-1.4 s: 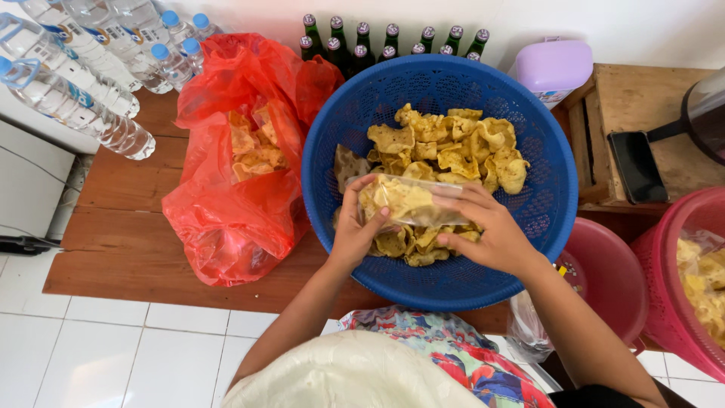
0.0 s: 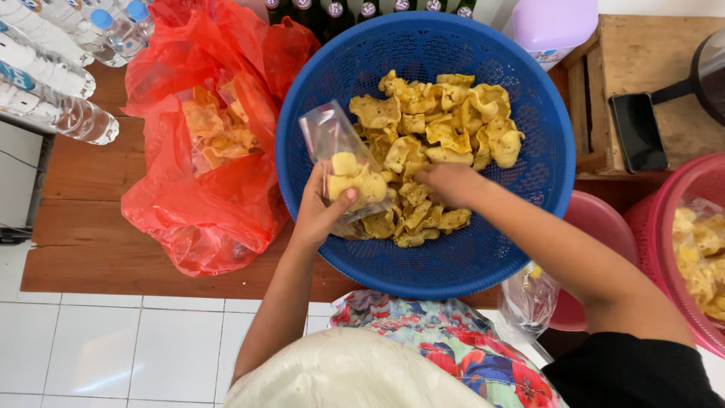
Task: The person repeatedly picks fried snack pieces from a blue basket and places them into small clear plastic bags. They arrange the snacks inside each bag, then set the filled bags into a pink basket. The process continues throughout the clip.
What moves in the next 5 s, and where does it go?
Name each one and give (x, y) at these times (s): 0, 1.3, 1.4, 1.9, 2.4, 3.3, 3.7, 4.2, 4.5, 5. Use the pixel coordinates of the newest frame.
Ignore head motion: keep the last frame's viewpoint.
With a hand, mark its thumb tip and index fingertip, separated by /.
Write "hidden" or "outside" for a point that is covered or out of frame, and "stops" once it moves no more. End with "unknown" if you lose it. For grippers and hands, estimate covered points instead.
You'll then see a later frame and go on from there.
clear plastic bag with fried snacks: (343, 164) (328, 172) (323, 172) (323, 170) (334, 163) (376, 183) (362, 174) (385, 198) (389, 200) (397, 200)
large wavy yellow fried snack: hidden hidden hidden hidden hidden (460, 160) (477, 144) (432, 127) (435, 152) (414, 174)
crinkled yellow fried snack: (449, 137) (450, 144) (450, 145) (467, 126) (452, 134) hidden hidden hidden hidden hidden
left hand: (356, 191)/(346, 159) (301, 181)/(334, 151) (301, 182)/(332, 150) (314, 190)/(331, 147) (317, 185)/(349, 155) (371, 185)/(377, 166) (342, 167)/(359, 159) (359, 182)/(376, 172) (366, 186)/(378, 180) (378, 188)/(387, 180)
right hand: (432, 197)/(418, 181) (457, 152)/(448, 142) (459, 152)/(449, 141) (485, 112)/(455, 118) (445, 186)/(441, 179) (498, 161)/(493, 140) (512, 134)/(501, 116) (471, 98)/(453, 86) (453, 120)/(435, 113) (434, 151)/(413, 137)

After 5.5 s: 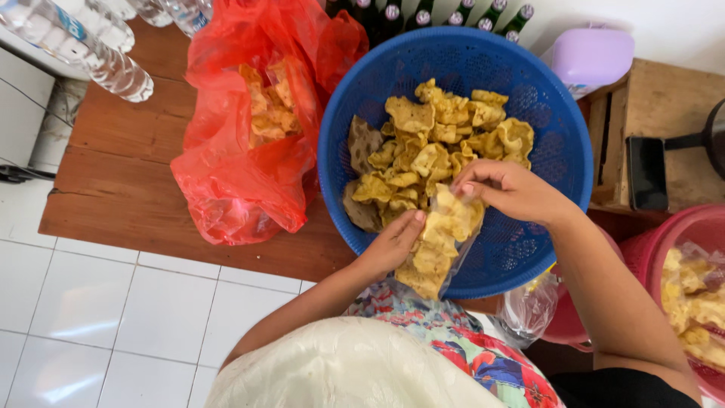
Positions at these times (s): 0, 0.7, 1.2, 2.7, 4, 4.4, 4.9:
clear plastic bag with fried snacks: (439, 241) (430, 262) (433, 265) (438, 267) (355, 202) (352, 196) (379, 226)
large wavy yellow fried snack: (453, 215) (449, 242) (447, 249) (456, 244) (514, 136) (513, 129) (513, 129)
left hand: (420, 218)/(431, 229) (433, 217)/(438, 201) (441, 225)/(436, 220) (467, 227)/(446, 203) (333, 216)/(369, 165) (318, 188)/(363, 167) (350, 216)/(384, 205)
right hand: (465, 191)/(455, 193) (457, 224)/(452, 220) (465, 232)/(459, 222) (496, 215)/(492, 217) (490, 167)/(501, 163) (434, 237)/(428, 232) (450, 189)/(443, 168)

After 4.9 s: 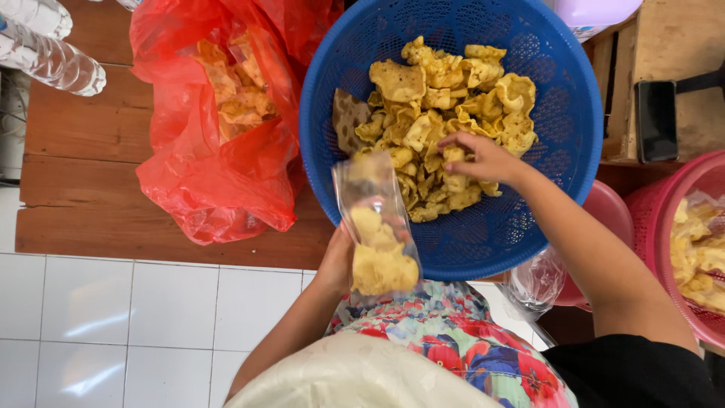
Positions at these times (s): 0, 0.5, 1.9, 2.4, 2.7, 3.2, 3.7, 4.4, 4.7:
clear plastic bag with fried snacks: (376, 227) (379, 226) (359, 163) (354, 165) (354, 164) (345, 164) (329, 167) (308, 170) (289, 174)
small curled yellow fried snack: (454, 159) (475, 162) hidden hidden hidden hidden hidden hidden hidden
long flat yellow fried snack: hidden hidden hidden (439, 187) (431, 201) (438, 173) (434, 178) (447, 186) (447, 186)
left hand: (344, 222)/(379, 201) (386, 261)/(403, 216) (383, 206)/(372, 166) (377, 207)/(368, 167) (379, 208)/(371, 166) (370, 204)/(364, 165) (354, 199)/(355, 163) (340, 204)/(340, 170) (324, 207)/(323, 173)
right hand: (448, 171)/(438, 148) (484, 140)/(450, 136) (435, 179)/(427, 176) (469, 183)/(467, 179) (446, 215)/(426, 181) (455, 167)/(453, 179) (452, 179)/(452, 185) (434, 162)/(442, 147) (383, 132)/(369, 128)

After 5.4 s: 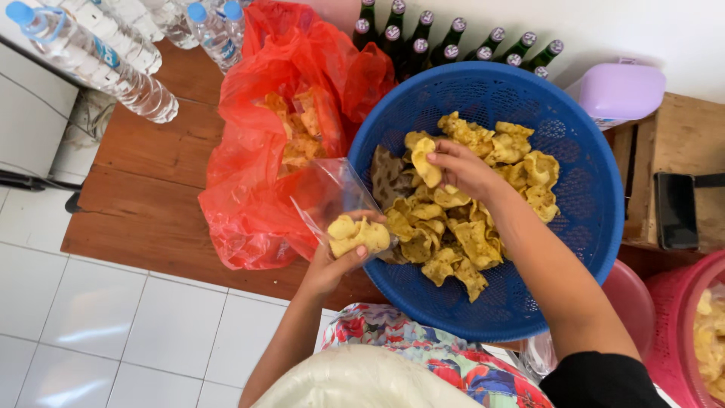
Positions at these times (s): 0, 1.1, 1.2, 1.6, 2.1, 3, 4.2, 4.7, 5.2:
clear plastic bag with fried snacks: (343, 212) (459, 267) (468, 276) (484, 297) (472, 295) (373, 219) (351, 204) (360, 214) (398, 261)
small oval yellow fried snack: (426, 162) (509, 258) (507, 277) (490, 302) (470, 289) hidden hidden hidden hidden
left hand: (366, 249)/(370, 216) (451, 301)/(459, 257) (450, 305)/(462, 257) (455, 305)/(464, 267) (446, 295)/(461, 263) (380, 245)/(379, 204) (358, 226)/(352, 188) (364, 237)/(362, 200) (403, 275)/(410, 247)
right hand: (428, 155)/(422, 153) (527, 271)/(520, 248) (532, 287)/(518, 269) (518, 306)/(490, 290) (516, 265)/(476, 264) (427, 147)/(416, 139) (415, 252)/(406, 242) (428, 213)/(433, 199) (454, 217)/(453, 211)

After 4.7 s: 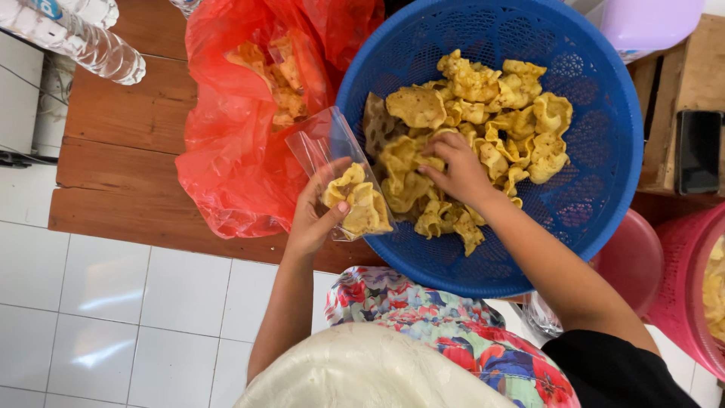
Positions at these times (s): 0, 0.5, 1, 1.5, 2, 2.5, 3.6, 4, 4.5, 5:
clear plastic bag with fried snacks: (343, 178) (384, 225) (438, 251) (486, 281) (453, 244) (479, 248) (492, 255) (483, 272) (473, 280) (461, 290)
folded yellow fried snack: hidden (435, 172) (452, 197) (487, 240) (531, 174) (546, 183) (565, 208) (502, 235) (484, 257) (480, 265)
left hand: (349, 203)/(346, 162) (393, 240)/(399, 211) (451, 275)/(452, 246) (464, 305)/(475, 283) (454, 266)/(462, 245) (467, 230)/(480, 223) (480, 281)/(503, 237) (480, 283)/(503, 226) (474, 288)/(495, 240) (470, 262)/(489, 237)
right hand: (422, 170)/(427, 155) (449, 173)/(448, 166) (465, 210)/(463, 194) (505, 242)/(473, 227) (525, 175)/(515, 166) (538, 189)/(539, 172) (576, 210)/(574, 192) (523, 232)/(528, 217) (515, 253)/(516, 246) (512, 287)/(513, 271)

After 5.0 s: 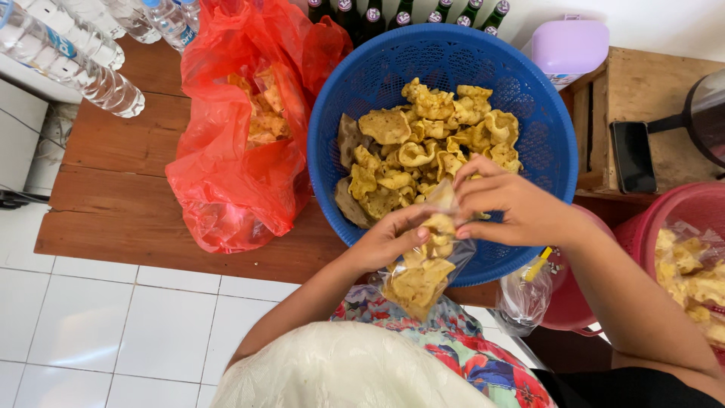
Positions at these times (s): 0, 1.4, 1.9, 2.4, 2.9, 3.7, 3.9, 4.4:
clear plastic bag with fried snacks: (424, 258) (536, 241) (633, 289) (667, 312) outside outside (724, 274) (724, 274)
left hand: (430, 233)/(447, 215) (585, 201)/(589, 211) (722, 257)/(724, 265) outside outside (596, 232)/(605, 243) (565, 228)/(572, 231) (505, 233)/(510, 228)
right hand: (462, 241)/(461, 227) (613, 229)/(611, 233) (724, 301)/(724, 297) outside outside outside outside (514, 297)/(522, 288)

